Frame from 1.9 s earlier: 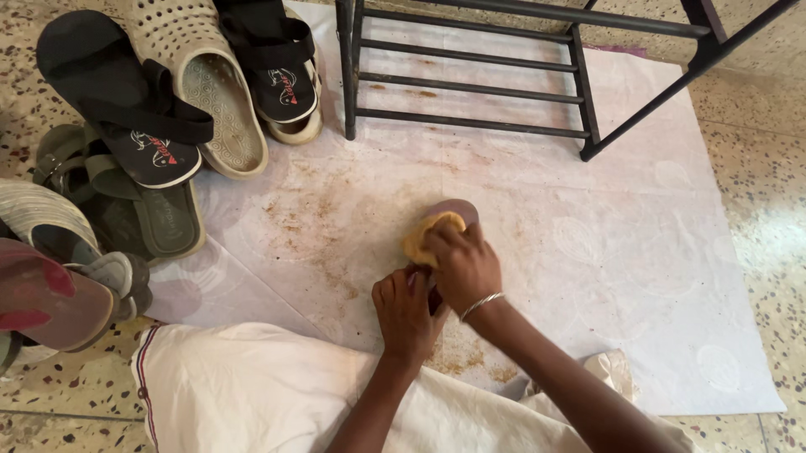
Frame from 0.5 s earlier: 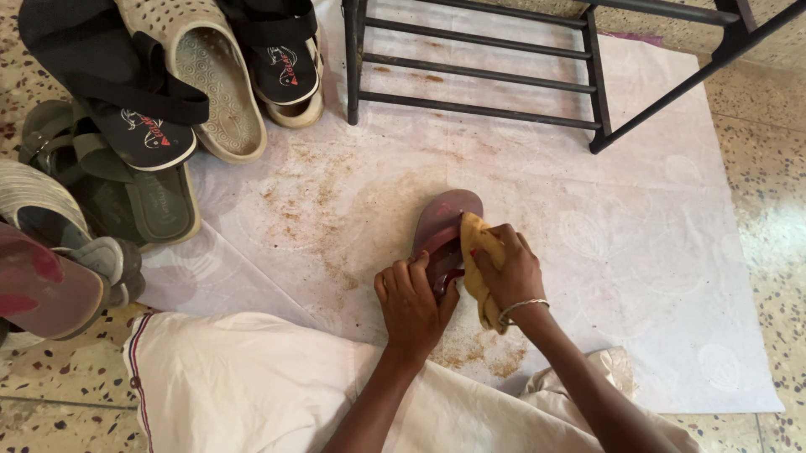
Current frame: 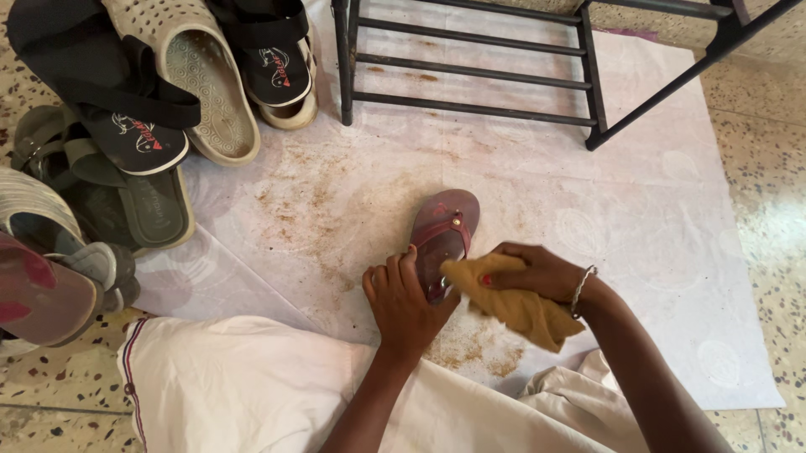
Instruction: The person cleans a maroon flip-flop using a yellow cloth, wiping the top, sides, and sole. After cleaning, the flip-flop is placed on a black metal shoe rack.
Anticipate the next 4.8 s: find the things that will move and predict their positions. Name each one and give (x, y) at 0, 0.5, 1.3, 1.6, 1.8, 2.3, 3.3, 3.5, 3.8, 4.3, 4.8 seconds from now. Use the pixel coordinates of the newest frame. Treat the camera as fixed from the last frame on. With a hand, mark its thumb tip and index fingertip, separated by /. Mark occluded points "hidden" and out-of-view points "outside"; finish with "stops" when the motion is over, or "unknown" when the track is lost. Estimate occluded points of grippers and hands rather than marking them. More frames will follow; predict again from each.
maroon flip-flop: (440, 247) (433, 245) (433, 241) (433, 242) (431, 224) (407, 229) (408, 237) (417, 241) (417, 240) (404, 239) (395, 231)
yellow cloth: (514, 299) (478, 225) (505, 308) (516, 283) (516, 234) (431, 222) (419, 291) (413, 300) (411, 311) (417, 331) (394, 241)
left hand: (460, 282)/(414, 252) (443, 268)/(413, 248) (445, 265)/(411, 242) (447, 263)/(432, 263) (421, 241)/(414, 247) (397, 239)/(395, 244) (391, 247)/(398, 252) (399, 243)/(402, 254) (401, 243)/(404, 254) (374, 241)/(375, 245) (368, 239)/(368, 236)
right hand: (488, 278)/(488, 267) (474, 214)/(481, 189) (483, 298)/(480, 278) (501, 268)/(505, 242) (510, 216)/(519, 191) (426, 223)/(433, 189) (414, 300)/(414, 259) (411, 338)/(399, 297) (413, 349)/(394, 324) (431, 363)/(410, 343) (403, 273)/(387, 237)

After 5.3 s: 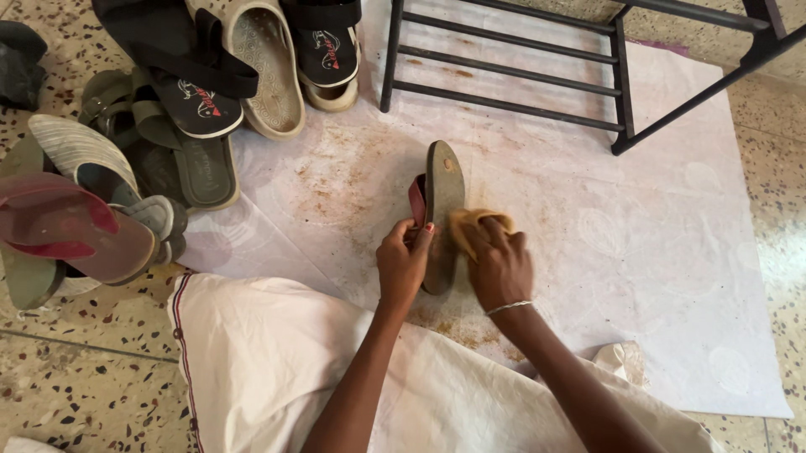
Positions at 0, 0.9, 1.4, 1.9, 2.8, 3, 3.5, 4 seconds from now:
maroon flip-flop: (438, 216) (484, 235) (485, 222) (481, 222) (481, 231) (479, 233) (476, 226) (478, 220)
yellow cloth: (479, 234) (575, 215) (408, 218) (532, 159) (514, 222) (493, 225) (475, 235) (469, 259)
left hand: (429, 225)/(423, 223) (472, 279)/(479, 257) (472, 282)/(470, 262) (475, 282)/(471, 230) (481, 308)/(462, 245) (477, 305)/(450, 236) (471, 296)/(442, 222) (451, 287)/(433, 222)
right hand: (475, 252)/(464, 224) (567, 226)/(569, 203) (436, 243)/(413, 222) (528, 178)/(524, 155) (522, 231)/(511, 215) (496, 241)/(490, 219) (473, 247)/(463, 228) (479, 277)/(466, 251)

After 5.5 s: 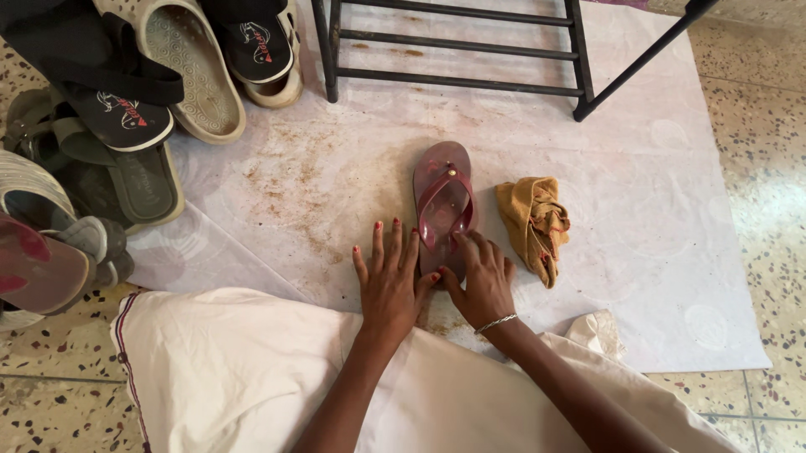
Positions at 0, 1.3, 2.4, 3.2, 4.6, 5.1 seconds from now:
maroon flip-flop: (443, 211) (447, 209) (452, 240) (531, 195) hidden hidden
left hand: (436, 274)/(412, 230) (432, 273)/(422, 217) (415, 304)/(440, 258) (441, 283)/(518, 213) unknown
right hand: (445, 272)/(457, 233) (466, 266)/(442, 235) (479, 311)/(454, 278) (566, 313)/(548, 258) unknown

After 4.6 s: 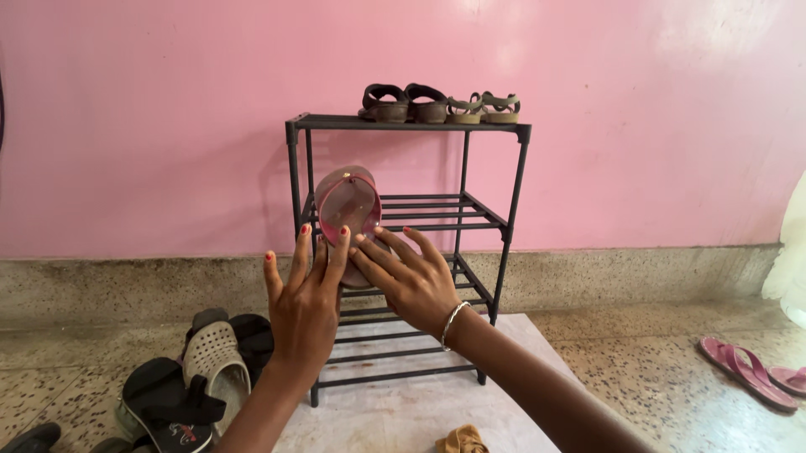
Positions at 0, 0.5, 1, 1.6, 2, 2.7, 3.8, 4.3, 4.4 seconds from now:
maroon flip-flop: (349, 220) (341, 143) (344, 116) (343, 119) (329, 117) (323, 118) (316, 117) stops
left hand: (335, 270)/(345, 231) (320, 189)/(338, 147) (319, 155)/(339, 116) (316, 146)/(332, 114) (308, 143)/(311, 114) (336, 131)/(315, 124) (325, 128)/(307, 126) stops
right hand: (385, 276)/(352, 247) (378, 189)/(352, 170) (370, 158)/(350, 138) (359, 148)/(345, 130) (329, 134)/(330, 124) (348, 134)/(354, 145) (345, 131)/(350, 142) (342, 137)/(345, 128) (341, 140)/(344, 126)

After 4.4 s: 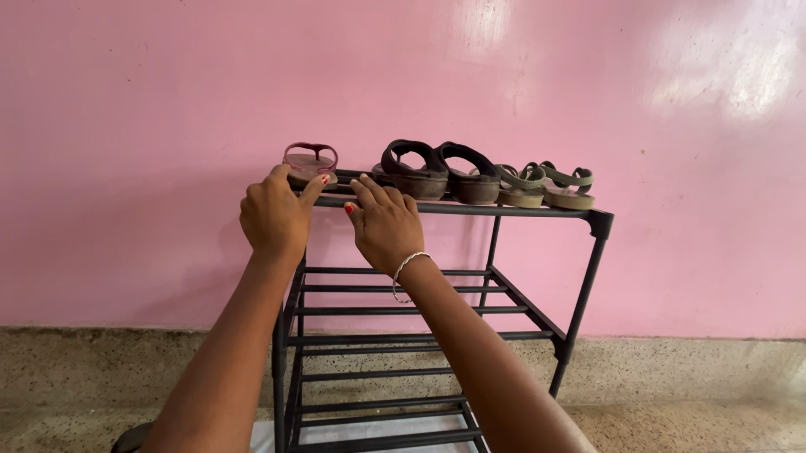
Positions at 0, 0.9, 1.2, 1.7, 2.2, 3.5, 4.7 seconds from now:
left hand: (326, 181)/(291, 184) (317, 325)/(298, 280) (320, 397)/(304, 351) outside outside outside outside
right hand: (350, 206)/(355, 182) (334, 311)/(345, 268) (334, 381)/(344, 334) outside/(315, 438) outside outside outside

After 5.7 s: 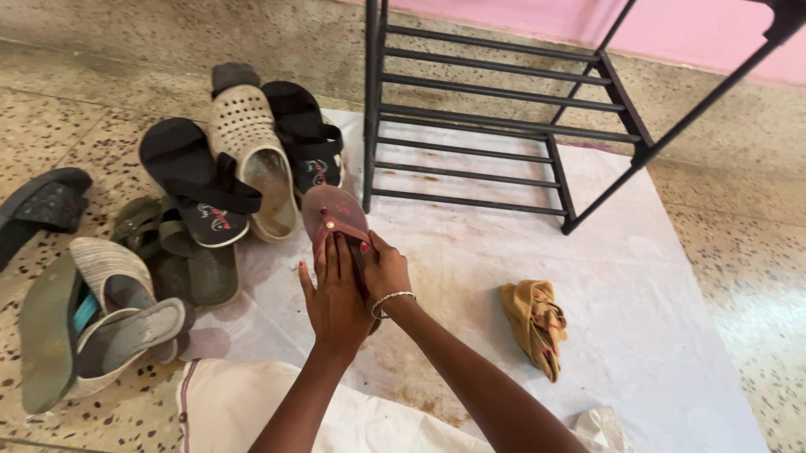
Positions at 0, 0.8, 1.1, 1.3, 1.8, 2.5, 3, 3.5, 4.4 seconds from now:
yellow cloth: (535, 323) (535, 323) (535, 323) (535, 323) (518, 273) (449, 221) (458, 247) (462, 260) (455, 246)
maroon flip-flop: (340, 249) (445, 264) (447, 268) (445, 270) (451, 261) (449, 254) (444, 252) (447, 257) (448, 257)
left hand: (375, 283)/(342, 236) (453, 302)/(435, 257) (453, 307)/(437, 267) (457, 300)/(437, 269) (465, 287)/(436, 247) (453, 279)/(428, 248) (452, 277)/(425, 248) (455, 279)/(425, 248) (459, 280)/(426, 248)
right hand: (370, 249)/(371, 231) (456, 290)/(461, 253) (455, 285)/(461, 252) (472, 276)/(481, 245) (507, 285)/(517, 261) (436, 244)/(441, 222) (459, 263)/(442, 243) (461, 277)/(448, 258) (456, 266)/(444, 246)

